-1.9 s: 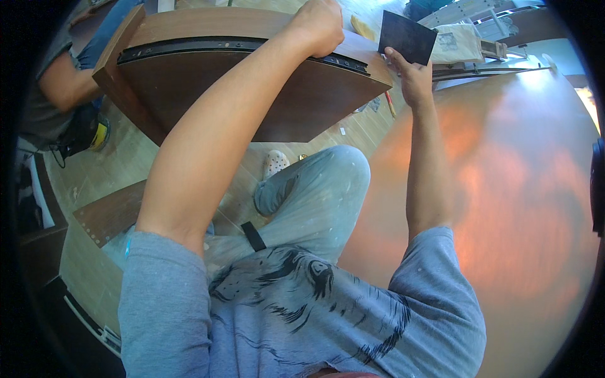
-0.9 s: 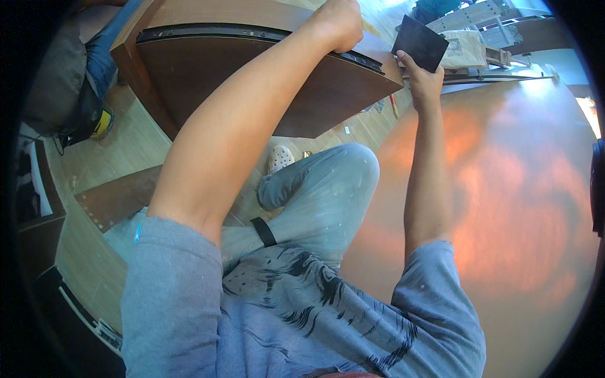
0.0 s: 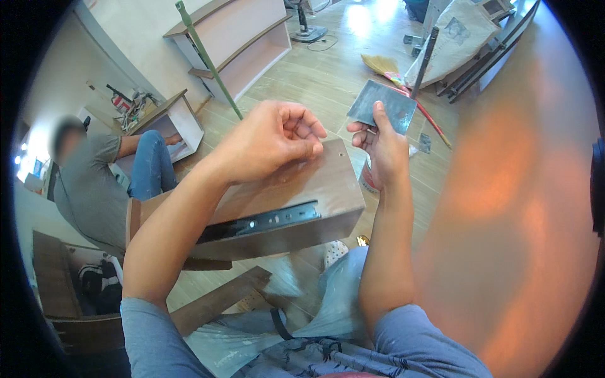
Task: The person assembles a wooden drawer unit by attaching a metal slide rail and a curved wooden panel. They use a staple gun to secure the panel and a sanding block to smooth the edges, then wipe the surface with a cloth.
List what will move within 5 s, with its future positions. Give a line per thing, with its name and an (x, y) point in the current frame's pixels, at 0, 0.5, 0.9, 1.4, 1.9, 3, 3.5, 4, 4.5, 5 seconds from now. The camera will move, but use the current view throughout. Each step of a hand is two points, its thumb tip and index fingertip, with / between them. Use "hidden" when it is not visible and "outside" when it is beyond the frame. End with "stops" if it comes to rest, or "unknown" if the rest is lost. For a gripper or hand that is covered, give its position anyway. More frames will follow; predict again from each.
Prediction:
wooden drawer with metal slide rails: (265, 208) (271, 201) (275, 200) (271, 198) (274, 203) (272, 202) (270, 202) (270, 202) (268, 203) (265, 206)
dark square metal scraper: (382, 107) (337, 105) (337, 106) (337, 108) (336, 108) (341, 108) (336, 106) (338, 107) (340, 107) (343, 106)
left hand: (322, 149)/(321, 143) (330, 155)/(328, 154) (332, 156)/(331, 155) (329, 155)/(331, 151) (330, 155)/(335, 154) (337, 153)/(331, 144) (336, 154)/(327, 149) (334, 151)/(330, 149) (330, 156)/(329, 145) (337, 153)/(333, 142)
right hand: (379, 100)/(361, 112) (329, 110)/(322, 127) (325, 116)/(317, 129) (325, 117)/(318, 131) (324, 117)/(319, 131) (325, 125)/(319, 132) (323, 120)/(319, 137) (325, 116)/(322, 133) (327, 114)/(322, 138) (326, 110)/(317, 129)

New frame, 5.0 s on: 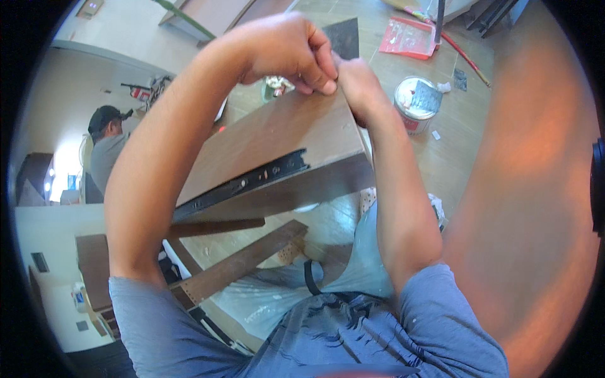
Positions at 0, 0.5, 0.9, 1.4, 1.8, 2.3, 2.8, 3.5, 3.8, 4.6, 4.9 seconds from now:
wooden drawer with metal slide rails: (269, 161) (269, 165) (273, 163) (298, 160) (301, 155) (285, 154) (280, 161) (276, 171) stops
dark square metal scraper: (341, 40) (335, 39) (339, 38) (453, 171) (436, 213) (435, 214) (435, 214) hidden hidden hidden hidden
black and silver hole punch pliers: hidden hidden hidden (401, 192) (401, 192) (399, 188) (406, 179) (454, 113) (372, 87) (325, 47) (323, 49)
left hand: (332, 91)/(327, 80) (329, 88)/(330, 83) (327, 84)/(324, 81) (315, 80)/(319, 74) (319, 78)/(324, 75) (334, 84)/(334, 82) (341, 87)/(342, 83) (332, 85)/(341, 78) (331, 89)/(343, 73) (331, 83)/(347, 70) (330, 81)/(346, 67)
right hand: (323, 47)/(323, 71) (320, 46)/(321, 71) (323, 45)/(328, 67) (438, 173)/(438, 180) (421, 214)/(420, 220) (402, 196)/(407, 189) (399, 196)/(404, 189) (466, 82)/(461, 52) (354, 58)/(381, 13) (303, 42)/outside (305, 40)/outside

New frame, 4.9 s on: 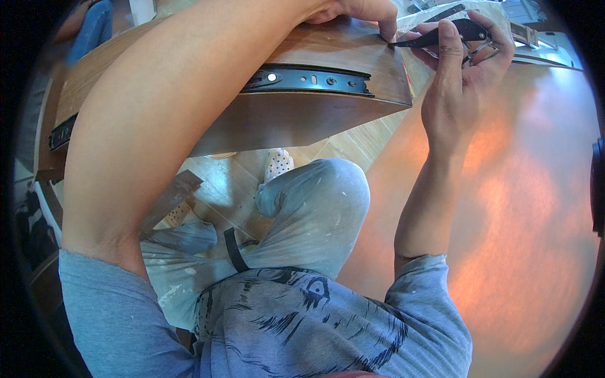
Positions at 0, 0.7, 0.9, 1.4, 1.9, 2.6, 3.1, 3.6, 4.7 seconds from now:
wooden drawer with metal slide rails: (260, 94) (259, 93) (258, 94) (254, 96) (246, 93) (246, 95) (246, 94) (238, 92) (232, 114)
black and silver hole punch pliers: (454, 38) (460, 42) (455, 42) (434, 28) (438, 31) (442, 37) (457, 50) (473, 79) hidden
left hand: (395, 41)/(402, 39) (396, 43)/(399, 40) (395, 42)/(399, 40) (388, 44)/(387, 39) (378, 42)/(380, 39) (377, 42)/(376, 38) (380, 44)/(372, 36) (372, 38)/(373, 33) (225, 37)/(167, 82)
right hand: (452, 25)/(474, 19) (457, 29)/(477, 26) (455, 28)/(475, 25) (430, 15)/outside (436, 17)/(453, 7) (436, 19)/(457, 20) (456, 35)/(469, 33) (469, 65)/(480, 60) (297, 151)/(299, 146)

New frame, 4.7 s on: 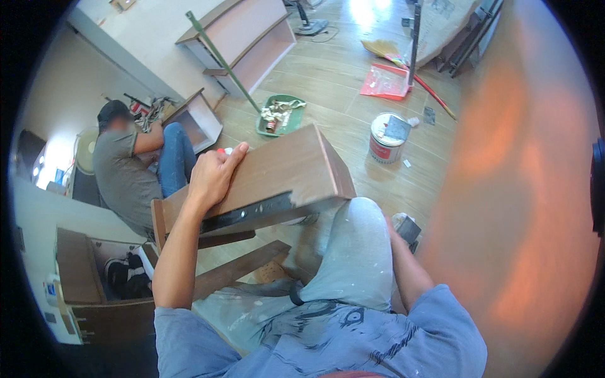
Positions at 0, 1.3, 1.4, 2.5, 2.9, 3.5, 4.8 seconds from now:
wooden drawer with metal slide rails: (260, 184) (264, 139) (269, 139) (261, 176) (264, 177) (255, 178) (255, 178)
wood-grain veneer strip with punched holes: (241, 267) (241, 267) (241, 267) (241, 267) (241, 267) (241, 267) (223, 280)
left hand: (242, 145)/(227, 175) (218, 178)/(228, 175) (226, 177)/(236, 174) (268, 222)/(270, 211) (276, 222)/(284, 214) (149, 244)/(146, 235) (169, 303)/(163, 291)
right hand: (365, 209)/(368, 204) (187, 23)/(226, 28) (182, 29)/(223, 32) (156, 154)/(184, 144) (169, 179)/(183, 170) (168, 137)/(169, 131) (384, 204)/(387, 199)

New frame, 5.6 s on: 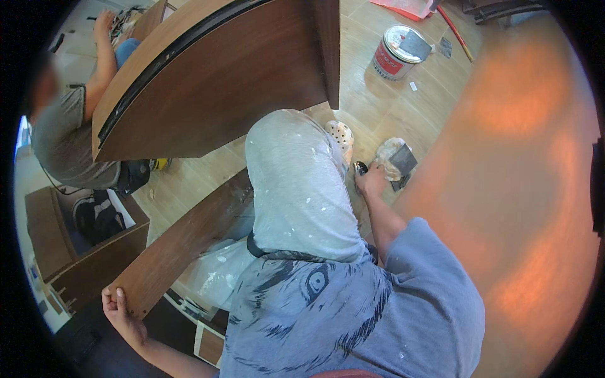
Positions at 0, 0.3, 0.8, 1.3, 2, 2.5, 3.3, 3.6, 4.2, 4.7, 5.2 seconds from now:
wooden drawer with metal slide rails: (217, 80) (217, 80) (217, 80) (217, 80) (217, 80) (216, 79) (226, 90) (222, 91) (223, 80) stops
dark square metal scraper: (404, 159) (398, 154) (424, 134) stops
stained white rag: (389, 156) (389, 156) (389, 156) (391, 159) (386, 157) outside (94, 140) (90, 153) outside (451, 14) (418, 154)
wood-grain veneer strip with punched holes: (180, 244) (190, 247) (198, 228) (199, 223) (207, 215) (197, 219) (197, 219) (197, 219) (197, 219) (197, 219) (218, 204)
left hand: (116, 289)/(116, 289) (129, 280)/(130, 279) (148, 272)/(153, 263) (149, 266)/(150, 258) (153, 262)/(149, 254) (86, 147)/(106, 127) (106, 157)/(110, 133) (104, 161)/(102, 133) (101, 159)/(108, 132) (118, 194)/(118, 176) (165, 245)/(145, 239)
right hand: (360, 176)/(373, 164) (394, 167)/(411, 144) (407, 152)/(430, 144) (402, 160)/(411, 159) (398, 161)/(403, 161) outside (103, 141)/(101, 130) (96, 152)/(101, 142) outside (468, 11)/(450, 9) (417, 160)/(420, 150)

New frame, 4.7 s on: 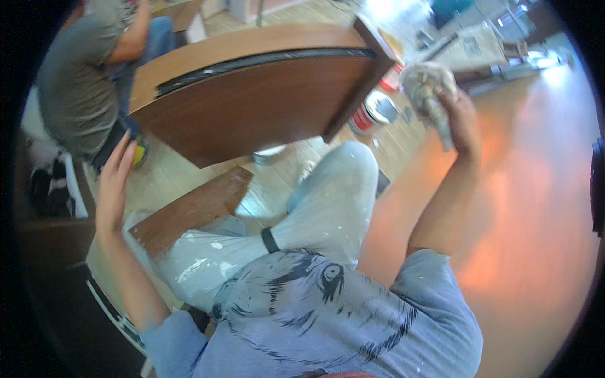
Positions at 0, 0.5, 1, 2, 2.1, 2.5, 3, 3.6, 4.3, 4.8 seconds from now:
black and silver hole punch pliers: (333, 209) (333, 209) (349, 199) (427, 145) (358, 209) (179, 315) (177, 331) (162, 348) (178, 336) (182, 327)
stained white rag: (428, 92) (373, 198) (348, 198) hidden hidden hidden hidden hidden hidden hidden
wood-grain veneer strip with punched holes: (192, 208) (203, 206) (195, 205) (135, 245) (132, 249) (160, 258) (159, 266) (152, 286) (163, 281) (168, 276)
left hand: (132, 145)/(128, 132) (137, 234)/(115, 221) (128, 242)/(123, 233) (86, 274)/(87, 268) (87, 278)/(87, 271) (115, 285)/(114, 276) (120, 292)/(116, 285) (119, 320)/(111, 312) (134, 321)/(125, 312) (140, 314)/(132, 308)
right hand: (439, 91)/(428, 89) (373, 202)/(376, 194) (322, 209)/(331, 204) (423, 148)/(415, 126) (386, 201)/(378, 154) (217, 330)/(197, 305) (217, 340)/(197, 318) (190, 351)/(188, 340) (197, 340)/(202, 333) (197, 333)/(212, 326)

